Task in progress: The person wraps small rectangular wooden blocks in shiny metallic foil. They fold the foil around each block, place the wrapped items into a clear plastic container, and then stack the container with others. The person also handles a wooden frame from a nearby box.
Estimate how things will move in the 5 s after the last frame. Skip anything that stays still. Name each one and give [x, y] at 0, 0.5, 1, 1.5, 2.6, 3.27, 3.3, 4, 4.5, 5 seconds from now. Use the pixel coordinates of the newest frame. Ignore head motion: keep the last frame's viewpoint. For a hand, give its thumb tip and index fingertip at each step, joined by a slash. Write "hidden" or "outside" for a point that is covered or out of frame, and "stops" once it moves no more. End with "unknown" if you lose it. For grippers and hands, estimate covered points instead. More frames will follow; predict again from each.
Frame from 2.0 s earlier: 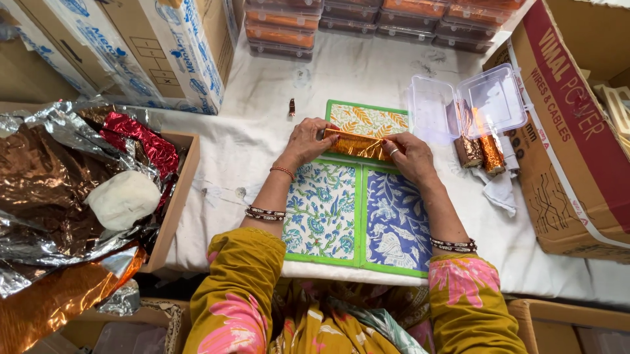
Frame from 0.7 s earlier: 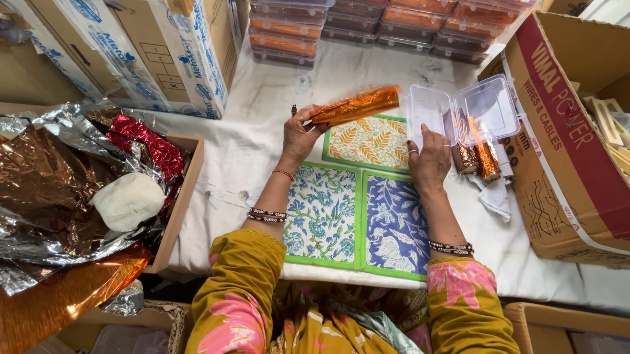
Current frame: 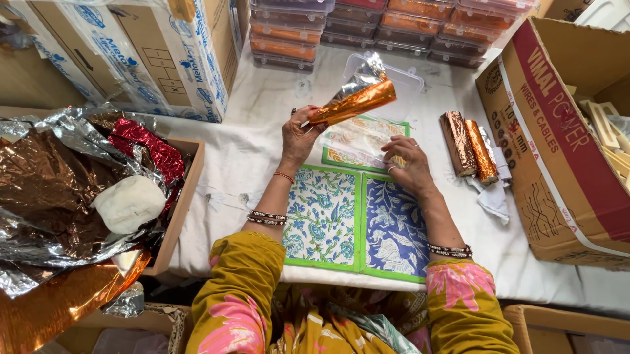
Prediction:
orange foil-wrapped block: [354, 102] [375, 127] [380, 148] [374, 145] [367, 136] [362, 144] [362, 144] [366, 148] stops
left hand: [326, 122]/[323, 109] [341, 137]/[344, 124] [349, 147]/[352, 137] [346, 142]/[348, 132] [344, 141]/[339, 118] [331, 137]/[335, 119] [331, 138]/[335, 119] [332, 134]/[330, 116] stops
right hand: [386, 164]/[385, 162] [403, 142]/[415, 118] [415, 139]/[420, 119] [409, 138]/[405, 135] [397, 139]/[399, 128] [392, 141]/[395, 140] [391, 142]/[395, 141] [440, 137]/[442, 136] [452, 161]/[468, 145] [445, 153]/[461, 144]

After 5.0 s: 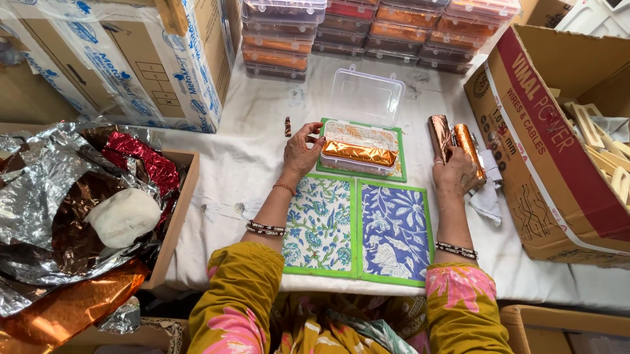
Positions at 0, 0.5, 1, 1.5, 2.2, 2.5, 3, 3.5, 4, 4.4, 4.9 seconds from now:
orange foil-wrapped block: [469, 151] [472, 149] [476, 150] [474, 147] [488, 132] [428, 111] [365, 145] [368, 147] [362, 143] [365, 141] [364, 146]
left hand: [325, 138]/[321, 125] [324, 138]/[321, 124] [324, 138]/[321, 125] [324, 139]/[322, 127] [324, 139]/[324, 127] [325, 133]/[324, 116] [342, 158]/[341, 113] [345, 155]/[347, 128] [334, 136]/[335, 130] [342, 147]/[341, 130] [341, 145]/[342, 134]
right hand: [437, 156]/[451, 147] [469, 173]/[480, 157] [471, 162]/[486, 158] [475, 165]/[478, 156] [493, 149]/[498, 147] [451, 134]/[450, 126] [403, 150]/[392, 145] [399, 149]/[390, 147] [403, 148]/[388, 139] [396, 150]/[393, 139] [397, 147]/[393, 139]

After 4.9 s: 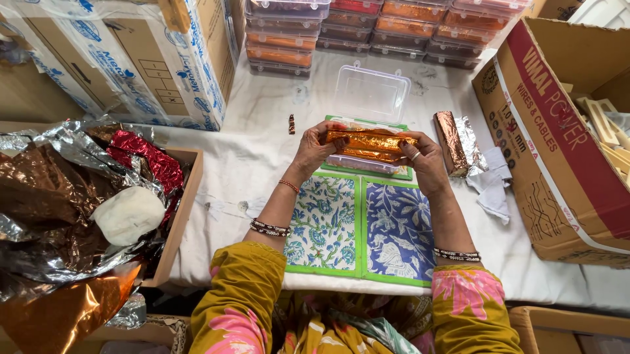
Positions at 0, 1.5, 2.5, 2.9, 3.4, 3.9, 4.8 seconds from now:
orange foil-wrapped block: [369, 144] [380, 133] [371, 143] [371, 147] [371, 147] [371, 147] [367, 139]
left hand: [347, 142]/[348, 131] [332, 147]/[327, 116] [341, 144]/[334, 120] [328, 122]/[325, 114] [319, 120]/[336, 120] [346, 156]/[346, 129] [343, 141]/[329, 114]
right hand: [403, 144]/[399, 137] [412, 137]/[410, 129] [400, 141]/[413, 132] [427, 131]/[419, 122] [448, 132]/[413, 133] [403, 145]/[406, 134] [410, 137]/[410, 127]

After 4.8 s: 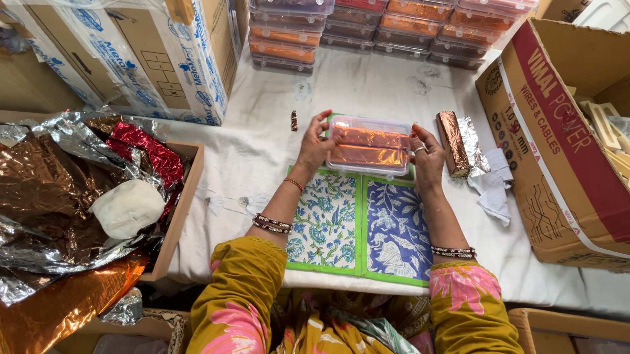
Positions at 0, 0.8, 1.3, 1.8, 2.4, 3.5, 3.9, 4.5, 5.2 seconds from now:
orange foil-wrapped block: [367, 155] [370, 127] [347, 94] outside outside stops
orange foil-wrapped block: [369, 138] [373, 108] [352, 74] outside outside stops
clear plastic hinged container: [368, 146] [372, 116] [350, 80] outside outside stops
left hand: [345, 139]/[331, 112] [340, 131]/[333, 117] [305, 88]/[303, 83] outside outside [378, 188]/[371, 157] [372, 177]/[368, 168] [370, 179]/[367, 174] [390, 176]/[387, 167]
right hand: [412, 137]/[412, 127] [406, 138]/[402, 130] [392, 141]/[385, 135] [380, 147]/[376, 140] [377, 148]/[375, 143] [383, 147]/[380, 143] [376, 160]/[378, 156] outside outside

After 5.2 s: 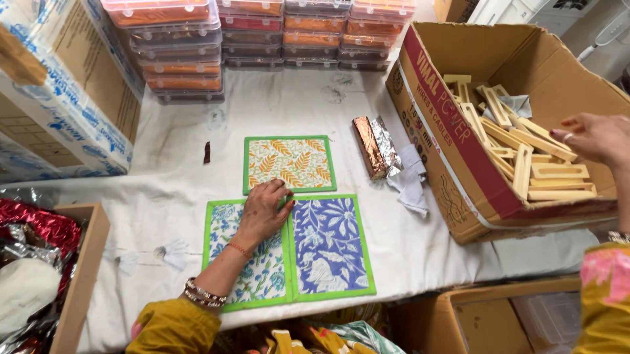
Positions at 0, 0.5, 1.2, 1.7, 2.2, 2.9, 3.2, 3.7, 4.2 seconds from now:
left hand: [292, 203]/[288, 195] [292, 204]/[288, 196] [289, 192]/[285, 183] [296, 173]/[292, 166] [298, 165]/[294, 159] stops
right hand: [552, 131]/[569, 122] [523, 116]/[540, 99] [513, 151]/[508, 131] [466, 141]/[462, 128] [504, 114]/[497, 112] [520, 136]/[511, 125] [497, 119]/[495, 109] [466, 129]/[471, 106] [470, 128]/[476, 106]

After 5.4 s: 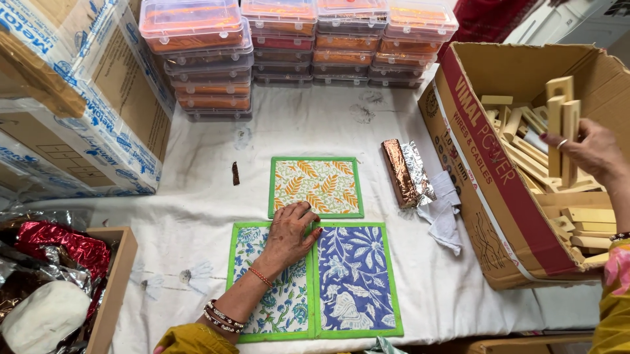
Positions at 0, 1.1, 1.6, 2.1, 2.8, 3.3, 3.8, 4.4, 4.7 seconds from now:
bunch of slotted wooden frames: [562, 133] [557, 141] [539, 174] [535, 158] [545, 163] [548, 172] [551, 182] [550, 195] [551, 195]
right hand: [542, 143]/[561, 135] [546, 142]/[568, 145] [523, 190]/[529, 163] [534, 171]/[542, 155] [546, 168]/[539, 160] [544, 174]/[536, 168] [534, 171]/[538, 183] [543, 203]/[546, 196] [547, 201]/[548, 186]

